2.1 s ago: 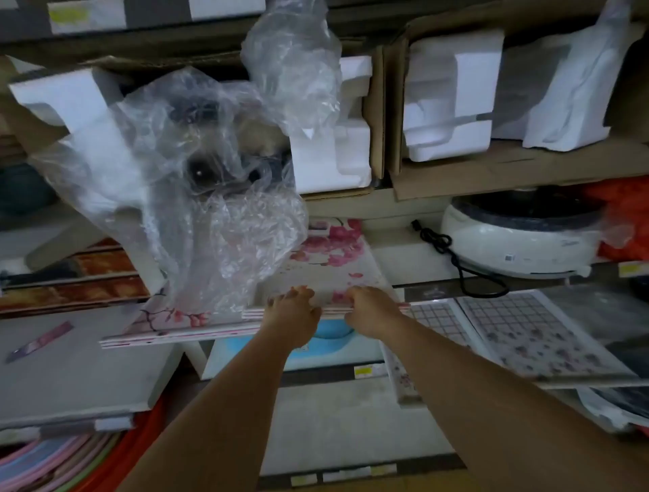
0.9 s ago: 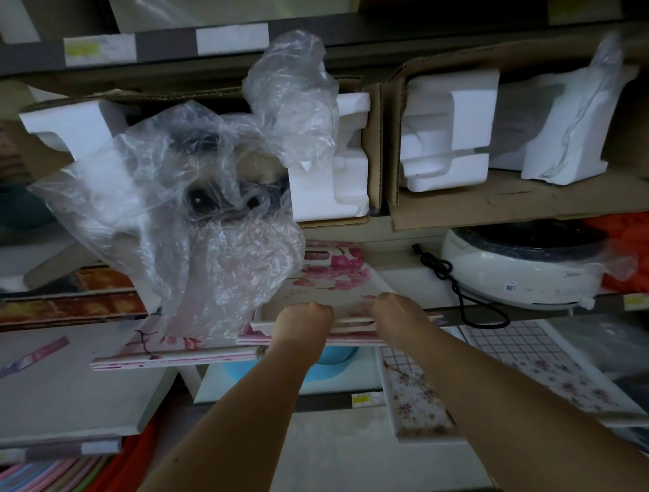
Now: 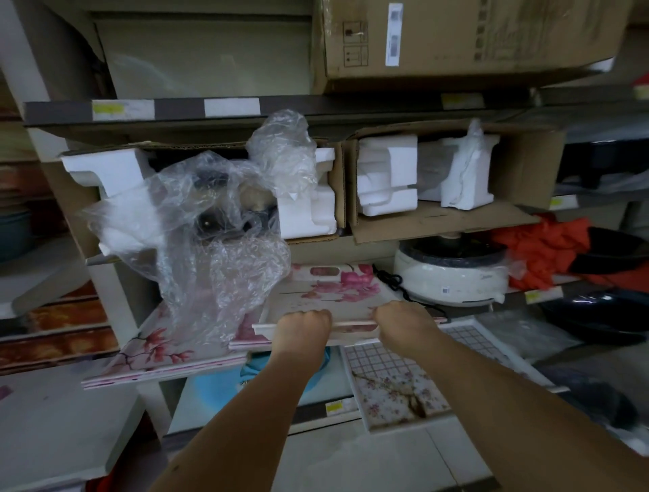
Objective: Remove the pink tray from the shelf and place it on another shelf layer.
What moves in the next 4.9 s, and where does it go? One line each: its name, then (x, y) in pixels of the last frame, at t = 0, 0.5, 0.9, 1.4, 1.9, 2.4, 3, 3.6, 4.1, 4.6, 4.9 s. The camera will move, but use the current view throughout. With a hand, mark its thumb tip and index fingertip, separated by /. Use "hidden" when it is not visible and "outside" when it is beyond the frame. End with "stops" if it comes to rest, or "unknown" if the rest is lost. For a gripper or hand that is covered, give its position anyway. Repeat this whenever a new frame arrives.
white tray with pink blossoms: (329, 296) (373, 321) (370, 376) outside hidden hidden hidden hidden hidden hidden hidden
left hand: (311, 324)/(321, 314) (348, 361)/(360, 343) (361, 459)/(363, 422) outside unknown
right hand: (391, 324)/(379, 318) (446, 345)/(463, 354) (471, 390)/(451, 380) outside unknown

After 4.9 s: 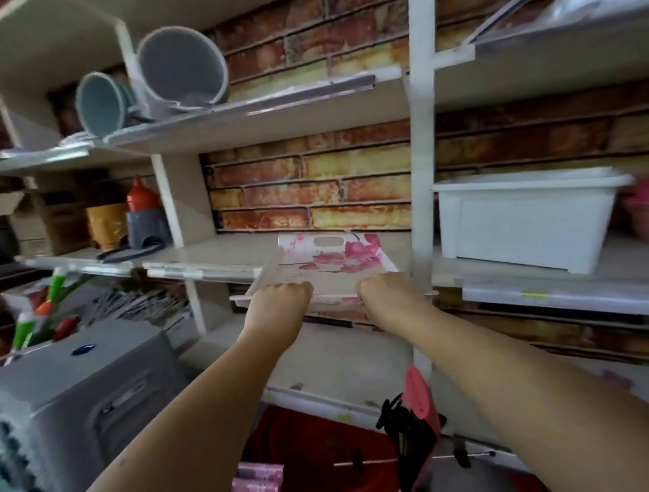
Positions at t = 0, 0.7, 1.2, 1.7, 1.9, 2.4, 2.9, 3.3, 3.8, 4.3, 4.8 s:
white tray with pink blossoms: (330, 269) (323, 254) (322, 248) (329, 244) (330, 244) (331, 247) (331, 247) (331, 247) hidden hidden hidden
left hand: (289, 299)/(302, 291) (293, 275)/(304, 271) (306, 272)/(314, 262) (325, 264)/(319, 258) (327, 265)/(319, 259) (331, 243)/(329, 234) (349, 242)/(349, 230) (419, 252)/(420, 238) outside unknown
right hand: (378, 295)/(369, 296) (354, 272)/(353, 277) (334, 271)/(345, 273) (339, 265)/(349, 271) (336, 274)/(351, 273) (327, 250)/(340, 240) (351, 249)/(366, 233) (436, 265)/(462, 248) outside unknown

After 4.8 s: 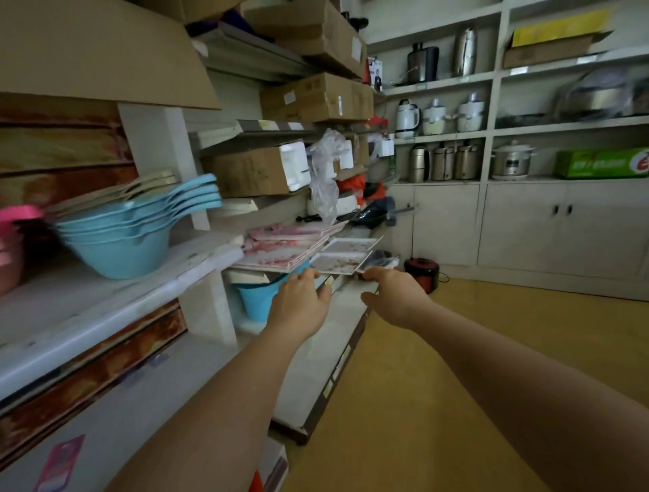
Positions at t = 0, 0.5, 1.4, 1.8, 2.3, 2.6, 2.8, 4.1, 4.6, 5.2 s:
pink-bordered rose tray: (294, 232) (294, 232) (294, 232) (294, 232) (294, 232) (297, 236) (296, 236) (306, 218) (324, 205) (348, 196)
left hand: (327, 280)/(317, 271) (375, 226)/(367, 222) (353, 209)/(345, 210) (347, 210)/(337, 211) (340, 218)/(329, 219) (339, 221)/(327, 223) (337, 224)/(328, 227) (340, 199)/(335, 193) (363, 187)/(359, 182) (394, 177)/(388, 171)
right hand: (360, 291)/(361, 270) (393, 234)/(389, 224) (361, 208)/(355, 207) (353, 210)/(345, 208) (347, 217)/(339, 217) (344, 220)/(335, 220) (345, 223)/(335, 224) (348, 196)/(343, 196) (370, 184)/(366, 183) (397, 172)/(398, 170)

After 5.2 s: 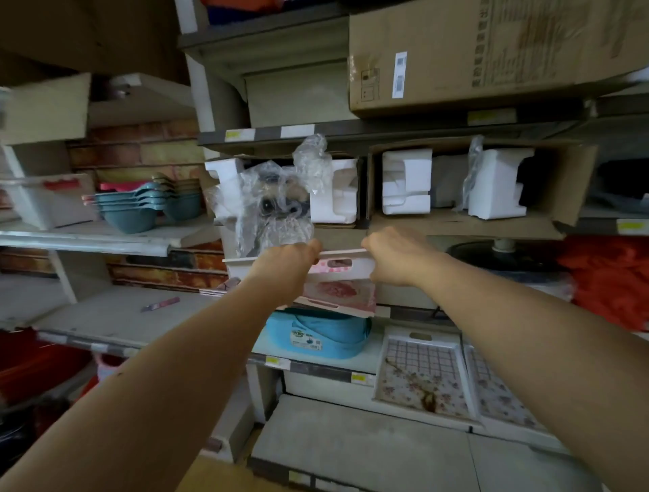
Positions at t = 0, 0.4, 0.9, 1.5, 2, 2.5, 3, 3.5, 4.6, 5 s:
pink-bordered rose tray: (330, 263) (323, 289) (177, 334) outside outside outside outside outside outside outside
left hand: (299, 267)/(315, 247) (274, 299)/(293, 264) (74, 356)/(134, 288) outside outside outside outside outside outside outside
right hand: (370, 265)/(370, 261) (375, 293)/(375, 283) (253, 327)/(236, 305) (19, 317)/outside outside outside outside outside outside outside

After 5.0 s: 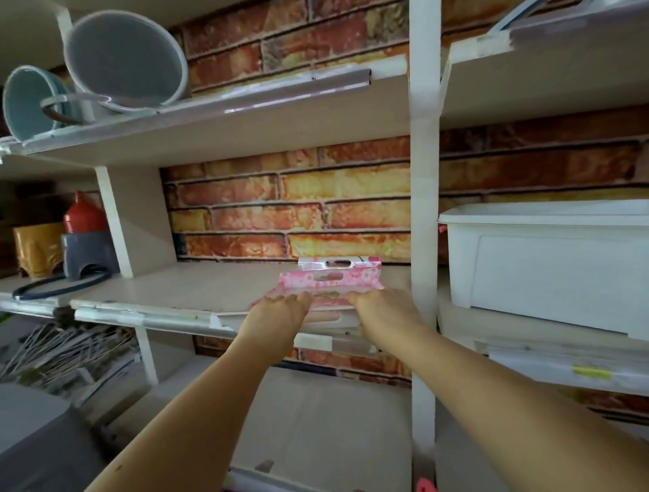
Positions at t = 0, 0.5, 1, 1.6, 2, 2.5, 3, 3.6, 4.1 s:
pink-bordered rose tray: (324, 296) (273, 273) (282, 275) (266, 290) (266, 290) (266, 290) (266, 290) hidden hidden
left hand: (283, 320)/(301, 301) (313, 298)/(300, 291) (315, 313)/(307, 310) (305, 272)/(297, 274) (309, 256)/(305, 251) (375, 267)/(375, 267) outside unknown
right hand: (374, 304)/(350, 293) (321, 314)/(335, 293) (319, 332)/(338, 316) (308, 281)/(326, 282) (322, 266)/(338, 264) (399, 279)/(413, 281) outside unknown

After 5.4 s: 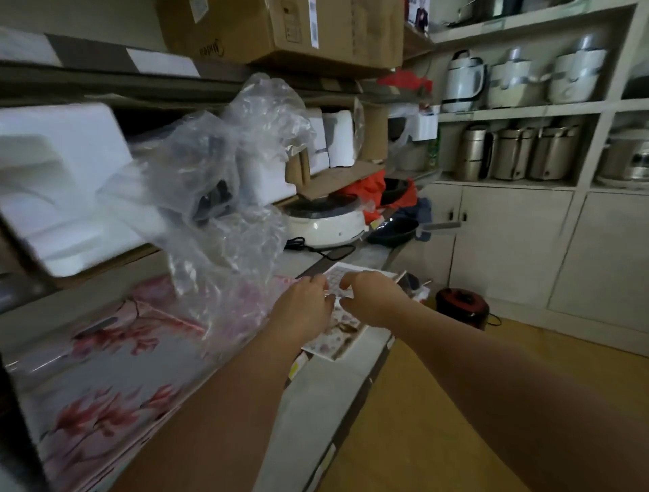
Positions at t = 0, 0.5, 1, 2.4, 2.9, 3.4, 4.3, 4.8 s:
pink-bordered rose tray: (238, 304) (238, 304) (238, 304) (236, 287) (250, 270) (260, 258) (376, 259) (467, 280)
left hand: (333, 290)/(325, 281) (314, 259)/(306, 254) (297, 290)/(277, 285) (279, 286)/(274, 296) (269, 270)/(266, 268) (281, 255)/(275, 246) (470, 253)/(476, 241) outside
right hand: (344, 295)/(342, 282) (328, 254)/(322, 249) (317, 273)/(301, 266) (298, 281)/(293, 289) (298, 273)/(306, 265) (308, 243)/(300, 243) (470, 223)/(450, 220) (603, 197)/(576, 181)

